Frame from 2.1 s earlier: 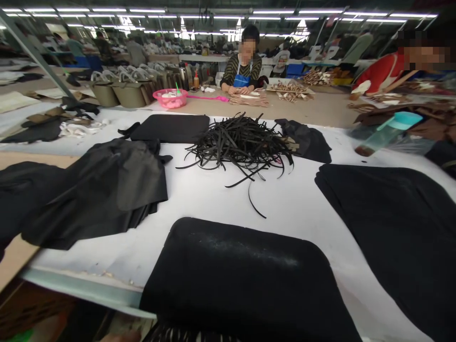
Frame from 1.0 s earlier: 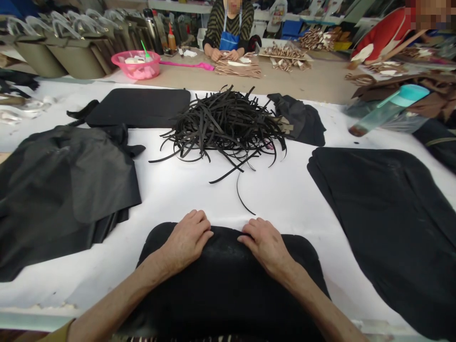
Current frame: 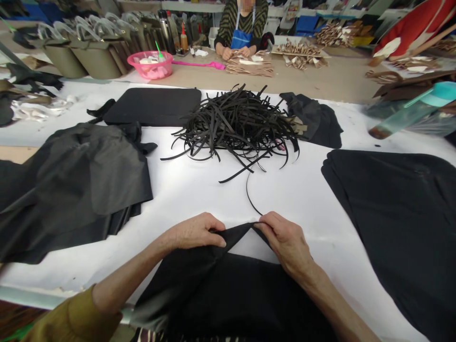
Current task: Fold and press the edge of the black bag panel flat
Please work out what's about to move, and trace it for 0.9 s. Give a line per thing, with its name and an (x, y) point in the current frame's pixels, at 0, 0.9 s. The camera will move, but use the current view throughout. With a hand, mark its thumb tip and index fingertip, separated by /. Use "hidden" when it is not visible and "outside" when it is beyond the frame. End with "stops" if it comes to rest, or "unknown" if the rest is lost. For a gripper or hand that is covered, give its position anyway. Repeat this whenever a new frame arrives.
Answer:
right hand: (259, 221)/(259, 229) (310, 258)/(307, 251)

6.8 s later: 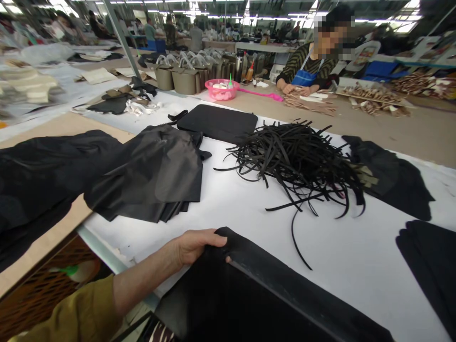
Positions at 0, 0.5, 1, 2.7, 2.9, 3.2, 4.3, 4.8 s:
thin black strip: (294, 239) (294, 239) (294, 239) (294, 239) (294, 239) (294, 239) (262, 299) (250, 334)
left hand: (227, 243)/(232, 251) (234, 258)/(238, 247) (208, 257)/(225, 250) (215, 247)/(226, 237) (240, 225)/(264, 221) (266, 208)/(266, 215) outside/(264, 326) unknown

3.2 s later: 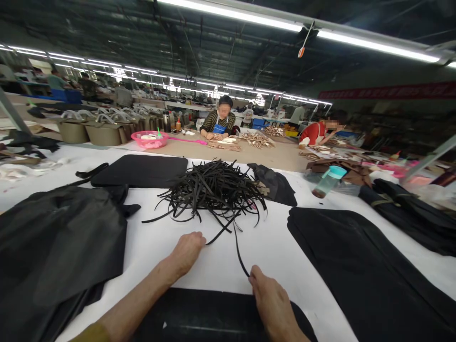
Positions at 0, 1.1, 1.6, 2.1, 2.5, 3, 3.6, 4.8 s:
thin black strip: (239, 255) outside outside outside outside (213, 339) (225, 339) (219, 341)
left hand: (198, 243)/(200, 251) outside unknown
right hand: (255, 279)/(253, 289) outside outside outside (284, 341)/outside (283, 339)/outside (281, 341)/outside (284, 341)/outside

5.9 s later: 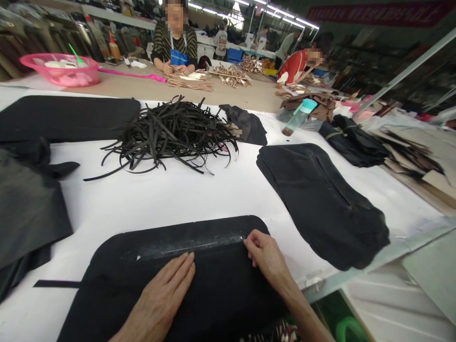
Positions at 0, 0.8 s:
right hand: (248, 241)/(251, 250) (235, 259)/(224, 248)

